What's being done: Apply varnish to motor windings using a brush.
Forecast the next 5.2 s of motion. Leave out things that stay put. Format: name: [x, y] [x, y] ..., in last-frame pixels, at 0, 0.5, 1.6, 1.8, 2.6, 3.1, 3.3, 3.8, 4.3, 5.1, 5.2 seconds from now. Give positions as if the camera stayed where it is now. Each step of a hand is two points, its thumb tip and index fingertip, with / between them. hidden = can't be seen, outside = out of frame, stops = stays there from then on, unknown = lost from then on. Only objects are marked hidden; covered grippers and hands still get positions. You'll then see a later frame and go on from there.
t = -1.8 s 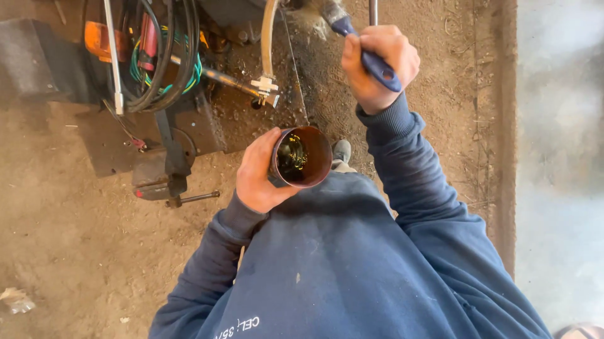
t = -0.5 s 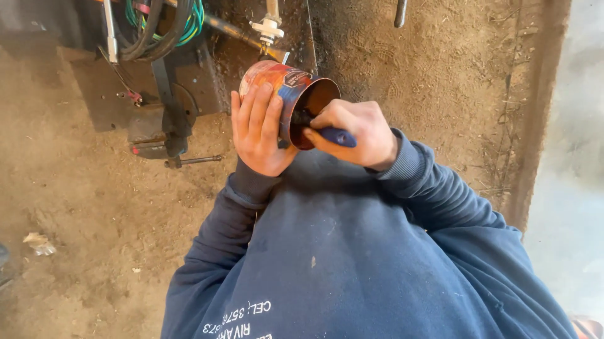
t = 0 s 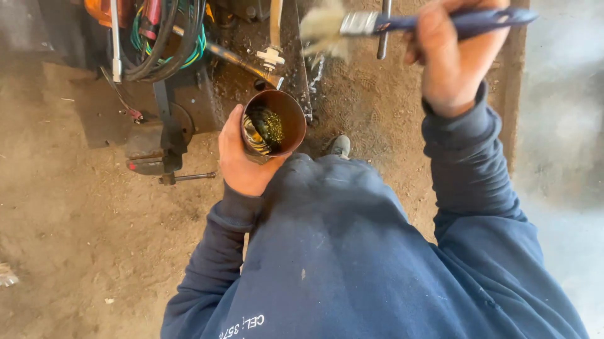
open metal varnish can: [273, 125] [271, 130] [287, 134] [270, 138] [281, 139] [310, 132] [311, 133] [298, 133] [292, 124] [360, 121] [367, 126]
blue-handled paintbrush: [415, 23] hidden hidden hidden hidden [422, 4] [385, 32] [339, 39] [337, 35] [379, 144] [381, 149]
left hand: [287, 146]/[239, 107] [284, 152]/[237, 111] [291, 160]/[253, 111] [279, 163]/[240, 117] [287, 159]/[251, 111] [311, 157]/[281, 103] [310, 162]/[283, 105] [301, 161]/[269, 106] [297, 153]/[267, 99] [358, 141]/[363, 89] [366, 144]/[369, 92]

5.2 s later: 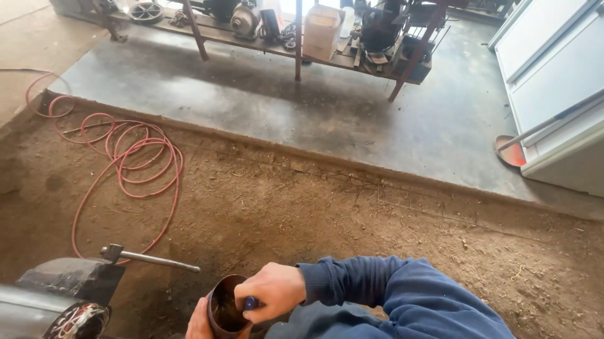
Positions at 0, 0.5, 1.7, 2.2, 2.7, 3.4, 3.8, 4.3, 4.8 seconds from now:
open metal varnish can: [229, 306] [231, 289] outside outside outside outside outside outside outside
blue-handled paintbrush: [245, 305] [248, 278] [169, 241] [139, 250] [146, 237] [12, 298] [27, 313] [71, 284] [81, 336]
left hand: [247, 308]/[201, 300] [250, 280]/[209, 275] outside outside outside outside outside outside outside
right hand: [248, 316]/[244, 305] [248, 292]/[244, 285] [177, 221]/[177, 225] [155, 223]/[156, 228] [158, 217]/[161, 222] [5, 291]/[15, 277] [25, 314]/[29, 301] [79, 275]/[90, 264] [104, 323]/[103, 313]

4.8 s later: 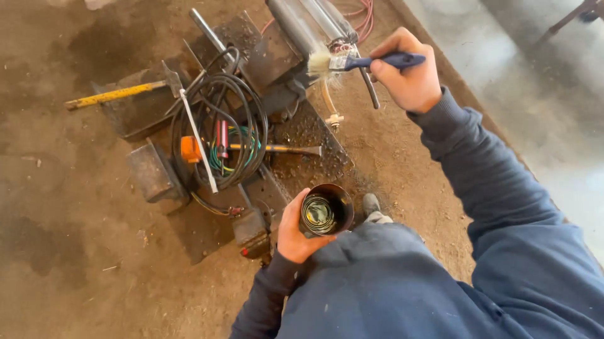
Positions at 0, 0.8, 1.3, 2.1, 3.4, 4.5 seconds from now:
open metal varnish can: [327, 211] [448, 258] [492, 279] [398, 254] [337, 211] [360, 186]
blue-handled paintbrush: [364, 63] [478, 260] [510, 273] [434, 77] [364, 80] [397, 187]
left hand: [332, 238]/[304, 192] [449, 273]/[436, 244] [491, 292]/[480, 264] [406, 271]/[374, 247] [346, 230]/[316, 196] [362, 201]/[344, 168]
right hand: [384, 66]/[387, 59] [474, 269]/[476, 259] [504, 282]/[504, 272] [461, 55]/[453, 65] [365, 80]/[372, 82] [406, 190]/[408, 183]

